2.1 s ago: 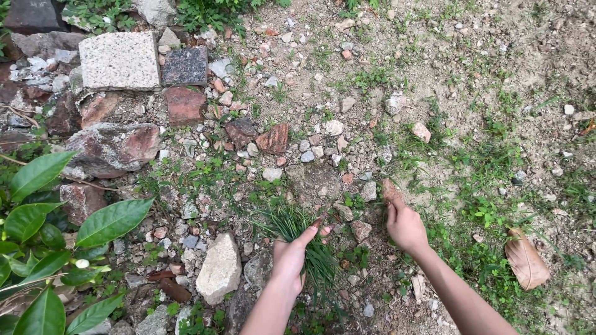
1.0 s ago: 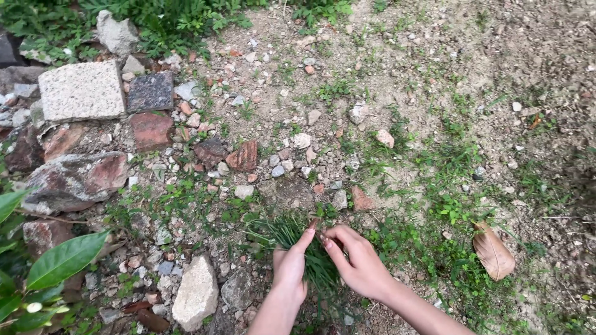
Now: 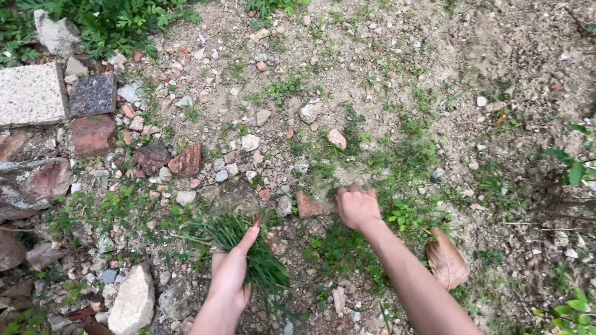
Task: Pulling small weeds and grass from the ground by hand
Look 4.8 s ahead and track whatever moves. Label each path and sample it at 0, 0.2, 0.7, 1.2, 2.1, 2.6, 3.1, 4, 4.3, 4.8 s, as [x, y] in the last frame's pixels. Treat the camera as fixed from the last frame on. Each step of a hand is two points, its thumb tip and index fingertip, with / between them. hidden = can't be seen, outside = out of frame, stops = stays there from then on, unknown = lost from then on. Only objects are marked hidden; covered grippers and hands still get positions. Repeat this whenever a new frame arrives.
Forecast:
bunch of green grass and weeds: [246, 249] [252, 246] [305, 232] [323, 231] [263, 211] [252, 219] [261, 212] [277, 218] [263, 221] [252, 222]
left hand: [264, 224]/[233, 246] [268, 218]/[249, 230] [319, 220]/[310, 221] [342, 225]/[335, 221] [277, 204]/[281, 201] [260, 209]/[258, 212] [270, 203]/[265, 207] [287, 207]/[278, 212] [271, 210]/[262, 217] [261, 209]/[253, 219]
right hand: [336, 197]/[345, 201] [342, 194]/[343, 204] [352, 208]/[349, 223] [347, 218]/[338, 230] [335, 150]/[361, 151] [341, 149]/[349, 150] [351, 162]/[347, 173] [327, 195]/[318, 206] [322, 171]/[349, 169] [326, 173]/[334, 176]

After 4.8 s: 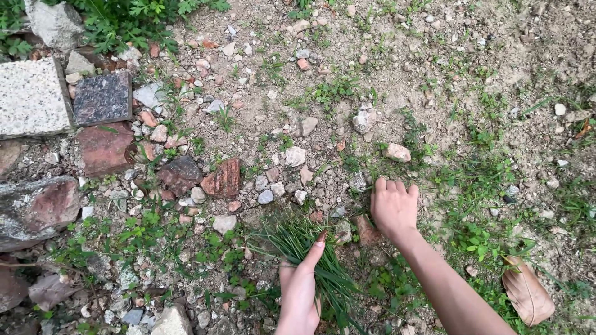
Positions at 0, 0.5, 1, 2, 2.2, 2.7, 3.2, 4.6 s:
bunch of green grass and weeds: [307, 254] [328, 254] [377, 256] [380, 259] [379, 261] [377, 261] [386, 265] [385, 278]
left hand: [322, 240]/[305, 248] [341, 239]/[326, 244] [405, 257]/[380, 240] [409, 251]/[376, 251] [405, 252]/[373, 251] [407, 253]/[364, 255] [416, 259]/[378, 257] [409, 262]/[387, 256]
right hand: [376, 188]/[382, 190] [398, 194]/[396, 211] [401, 233]/[399, 250] [461, 257]/[468, 228] [455, 264]/[455, 248] [506, 273]/[490, 255] [475, 265]/[478, 261] [424, 279]/[421, 271]

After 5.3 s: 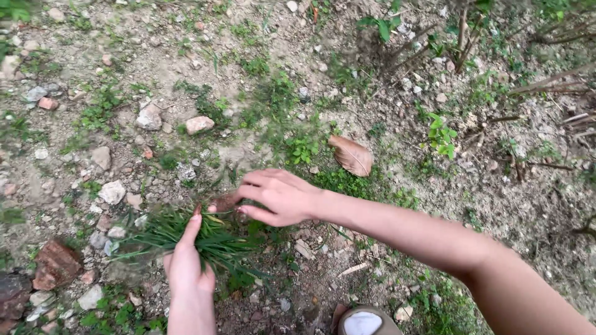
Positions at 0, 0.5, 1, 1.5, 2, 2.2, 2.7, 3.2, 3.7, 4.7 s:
bunch of green grass and weeds: [198, 240] [210, 228] [230, 230] [229, 234] [229, 235] [231, 236] [242, 232] [288, 219] [282, 224] [239, 242]
left hand: [200, 215]/[196, 224] [222, 210]/[213, 221] [239, 214]/[228, 220] [239, 218]/[226, 228] [240, 219]/[229, 231] [243, 219]/[232, 230] [257, 216]/[248, 219] [303, 208]/[293, 209] [298, 217]/[285, 219] [247, 224]/[220, 246]
right hand: [243, 210]/[239, 197] [340, 157]/[332, 154] [328, 191]/[344, 173] [333, 177]/[349, 167] [336, 186]/[343, 187] [343, 184]/[342, 189] [351, 183]/[351, 192] [318, 202]/[316, 209] [310, 227]/[301, 211] [312, 206]/[307, 198]

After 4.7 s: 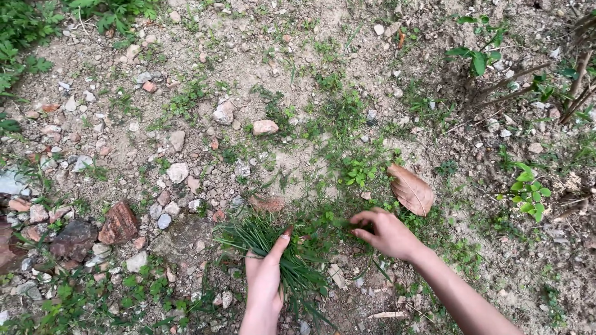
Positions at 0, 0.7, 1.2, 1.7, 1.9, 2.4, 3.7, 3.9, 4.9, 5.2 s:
bunch of green grass and weeds: [275, 250] [266, 253] [268, 252] [267, 252] [266, 252] [262, 253] [309, 247] [299, 250] [259, 253] [259, 252]
left hand: [288, 235]/[255, 249] [279, 238]/[259, 246] [281, 238]/[258, 247] [280, 238]/[258, 246] [278, 238]/[259, 246] [276, 238]/[250, 252] [330, 247]/[316, 247] [316, 244]/[305, 244] [270, 243]/[260, 241] [272, 241]/[261, 241]
right hand: [355, 233]/[351, 224] [356, 232]/[361, 229] [334, 238]/[354, 222] [361, 234]/[356, 232] [361, 233]/[357, 234] [356, 232]/[359, 240] [350, 223]/[332, 246] [343, 226]/[324, 253] [337, 197]/[345, 204] [347, 199]/[351, 209]

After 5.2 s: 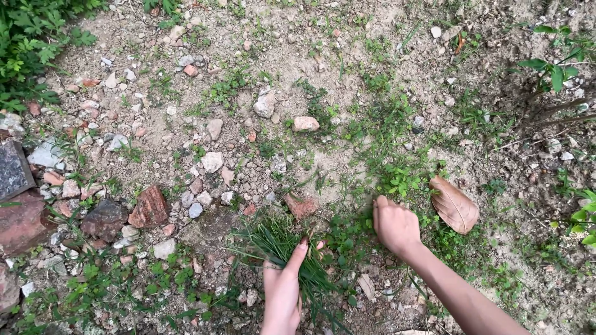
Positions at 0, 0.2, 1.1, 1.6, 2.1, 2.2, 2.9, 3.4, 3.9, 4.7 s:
bunch of green grass and weeds: [290, 252] [297, 251] [331, 252] [305, 254] [301, 229] [301, 221] [296, 227] [299, 229] [298, 229] [341, 217]
left hand: [305, 243]/[291, 241] [314, 241]/[297, 244] [352, 246]/[344, 239] [315, 241]/[306, 232] [311, 216]/[304, 216] [313, 210]/[302, 209] [308, 216]/[300, 214] [311, 215]/[300, 213] [310, 217]/[301, 213] [356, 208]/[351, 199]
right hand: [377, 205]/[380, 216] [390, 209]/[386, 221] [354, 246]/[353, 254] [350, 250]/[340, 246] [396, 149]/[404, 135] [385, 148]/[389, 121] [390, 141]/[377, 127] [374, 143]/[392, 138] [384, 144]/[390, 155] [361, 196]/[366, 213]

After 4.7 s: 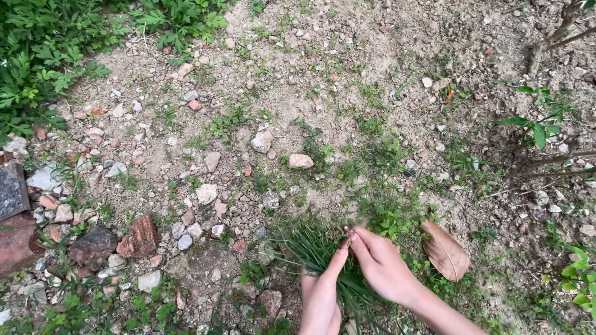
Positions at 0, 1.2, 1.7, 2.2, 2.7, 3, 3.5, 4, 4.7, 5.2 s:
bunch of green grass and weeds: [329, 258] [294, 267] [309, 259] [320, 260] [303, 261] [292, 260] [269, 263] [259, 264] [269, 264] [262, 267]
left hand: [344, 250]/[340, 239] [308, 257]/[291, 261] [322, 253]/[308, 253] [340, 252]/[326, 243] [320, 252]/[308, 244] [303, 247]/[294, 248] [284, 250]/[278, 248] [273, 251]/[269, 247] [283, 248]/[280, 248] [277, 254]/[270, 251]
right hand: [349, 237]/[354, 255] [360, 196]/[364, 198] [361, 205]/[363, 224] [350, 236]/[343, 227] [345, 226]/[325, 262] [352, 213]/[339, 223] [323, 177]/[331, 168] [336, 186]/[335, 193] [359, 213]/[361, 218] [324, 189]/[309, 178]

